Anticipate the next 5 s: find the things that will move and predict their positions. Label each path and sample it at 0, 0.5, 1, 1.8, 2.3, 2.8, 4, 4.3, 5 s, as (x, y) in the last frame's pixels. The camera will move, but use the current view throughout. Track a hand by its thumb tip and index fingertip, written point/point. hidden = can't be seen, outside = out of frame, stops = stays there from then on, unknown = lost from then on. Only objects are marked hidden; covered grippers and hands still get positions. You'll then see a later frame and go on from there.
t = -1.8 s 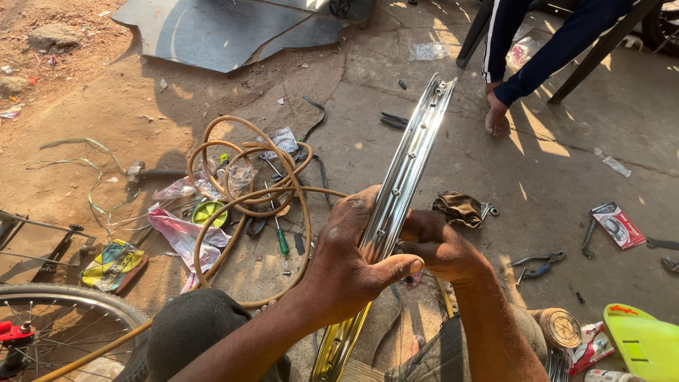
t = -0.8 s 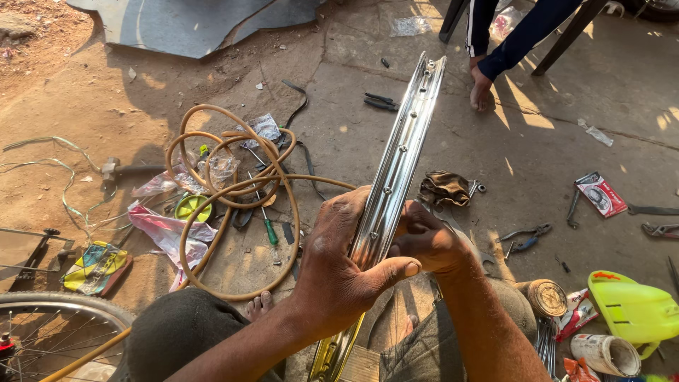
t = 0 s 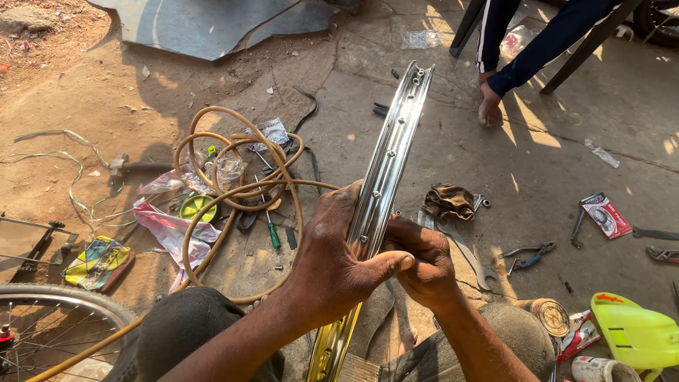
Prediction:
chrome spoked bicycle wheel rim: (369, 223) (373, 224) (371, 227) (383, 213) (382, 209) (395, 214) (380, 216) (382, 216) (374, 218)
left hand: (406, 264)/(378, 205) (411, 268)/(384, 205) (383, 264)/(372, 217) (387, 243)/(390, 189) (391, 248)/(384, 181) (403, 261)/(394, 184) (406, 263)/(384, 183) (409, 261)/(377, 182) (407, 262)/(377, 183)
right hand: (399, 259)/(377, 230) (378, 245)/(363, 236) (415, 219)/(412, 214) (382, 225)/(380, 208) (396, 222)/(385, 205) (405, 242)/(393, 237) (386, 232)/(384, 209) (380, 222)/(370, 213) (363, 235)/(372, 204)

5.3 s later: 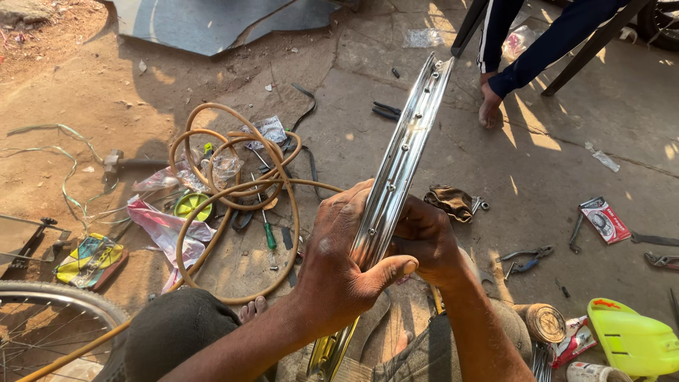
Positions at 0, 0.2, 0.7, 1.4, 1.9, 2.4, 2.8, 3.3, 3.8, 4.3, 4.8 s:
chrome spoked bicycle wheel rim: (377, 221) (385, 223) (386, 224) (379, 222) (384, 222) (374, 221) (366, 224) (353, 220) (363, 229) (373, 234) (390, 243)
left hand: (415, 270)/(383, 191) (419, 272)/(384, 191) (420, 275)/(380, 193) (411, 275)/(386, 195) (420, 281)/(392, 203) (382, 263)/(383, 196) (373, 262)/(371, 189) (387, 252)/(363, 179) (397, 269)/(369, 187) (411, 277)/(383, 194) (414, 297)/(391, 207)
right hand: (387, 241)/(381, 211) (365, 245)/(367, 218) (381, 247)/(383, 215) (389, 247)/(378, 212) (394, 249)/(386, 213) (386, 254)/(385, 222) (389, 219)/(391, 202) (393, 240)/(374, 206) (357, 248)/(366, 217) (378, 261)/(380, 219) (368, 275)/(372, 239)

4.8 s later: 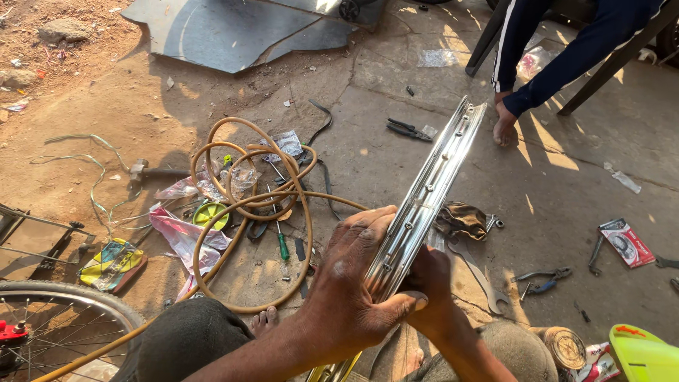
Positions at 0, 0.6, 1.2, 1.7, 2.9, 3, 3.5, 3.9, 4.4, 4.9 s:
chrome spoked bicycle wheel rim: (398, 253) (400, 255) (392, 249) (400, 254) (381, 250) (384, 250) (384, 256) (390, 249) (405, 217) (396, 215)
left hand: (420, 305)/(399, 216) (435, 304)/(406, 222) (426, 297)/(398, 223) (433, 306)/(406, 224) (415, 287)/(385, 216) (419, 289)/(386, 217) (411, 292)/(391, 229) (392, 299)/(392, 247) (398, 262)/(390, 194) (396, 253)/(386, 186)
right hand: (376, 284)/(380, 250) (380, 268)/(400, 235) (380, 274)/(388, 237) (415, 274)/(400, 244) (377, 269)/(390, 228) (372, 259)/(392, 229) (412, 243)/(417, 231) (400, 239)/(394, 219) (411, 221)/(409, 203) (412, 232)/(395, 214)

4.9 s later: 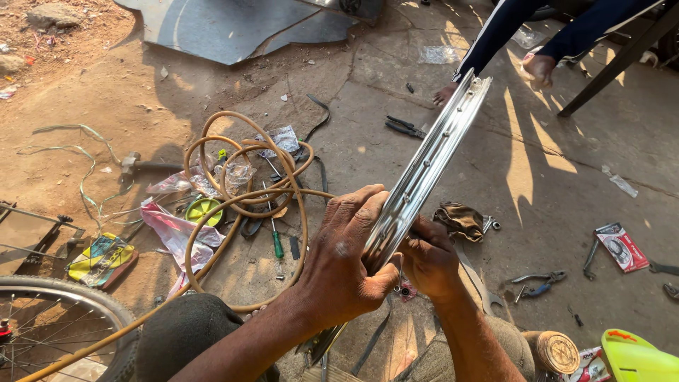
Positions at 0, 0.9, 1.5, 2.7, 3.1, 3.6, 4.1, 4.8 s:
chrome spoked bicycle wheel rim: (393, 223) (382, 212) (377, 214) (372, 217) (373, 215) (359, 217) (365, 214) (372, 220)
left hand: (392, 265)/(382, 195) (402, 255)/(380, 185) (403, 259)/(381, 192) (404, 265)/(374, 194) (401, 265)/(370, 196) (350, 196)/(357, 167) (360, 174)/(368, 152) (365, 172)/(360, 145)
right hand: (410, 240)/(393, 221) (392, 245)/(384, 221) (390, 248)/(373, 231) (372, 260)/(364, 236) (361, 248)/(377, 224) (355, 244)/(358, 230) (370, 246)/(355, 223) (384, 248)/(383, 235)

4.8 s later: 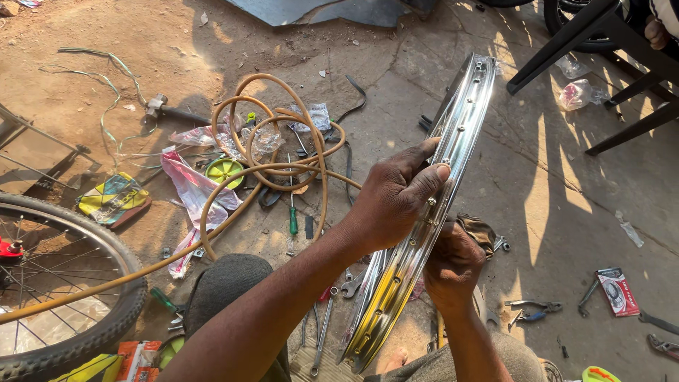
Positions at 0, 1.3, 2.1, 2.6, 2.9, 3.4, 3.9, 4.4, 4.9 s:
chrome spoked bicycle wheel rim: (424, 218) (432, 214) (423, 206) (407, 210) (419, 209) (426, 210) (417, 226) (415, 227) (436, 230)
left hand: (444, 168)/(435, 139) (466, 170)/(460, 132) (451, 167)/(456, 150) (437, 160)/(435, 178) (451, 166)/(456, 167) (487, 238)/(453, 145) (429, 257)/(442, 192) (437, 264)/(435, 191) (468, 286)/(453, 196)
right hand: (423, 247)/(426, 234) (404, 285)/(414, 244) (420, 267)/(427, 248) (395, 267)/(393, 251) (391, 265)/(388, 236) (386, 250)/(396, 237) (437, 236)/(444, 231) (432, 246)/(434, 218) (425, 247)/(443, 221)

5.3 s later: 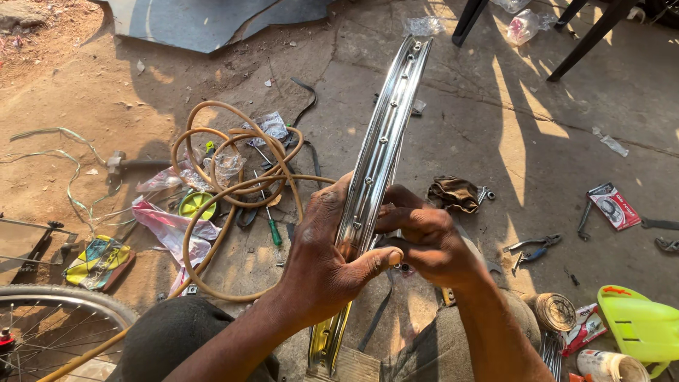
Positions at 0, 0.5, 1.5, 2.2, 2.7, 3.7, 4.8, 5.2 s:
chrome spoked bicycle wheel rim: (361, 212) (362, 206) (371, 209) (375, 217) (369, 220) (380, 225) (367, 220) (359, 228)
left hand: (395, 261)/(359, 177) (398, 261)/(374, 181) (406, 269)/(376, 178) (410, 272)/(378, 190) (399, 270)/(366, 181) (389, 271)/(377, 190) (401, 279)/(369, 186) (398, 285)/(360, 190)
right hand: (390, 257)/(377, 235) (377, 245)/(358, 214) (350, 250)/(351, 231) (355, 245)/(367, 211) (382, 234)/(360, 225) (391, 221)/(388, 209) (385, 235)/(366, 221) (349, 244)/(355, 221)

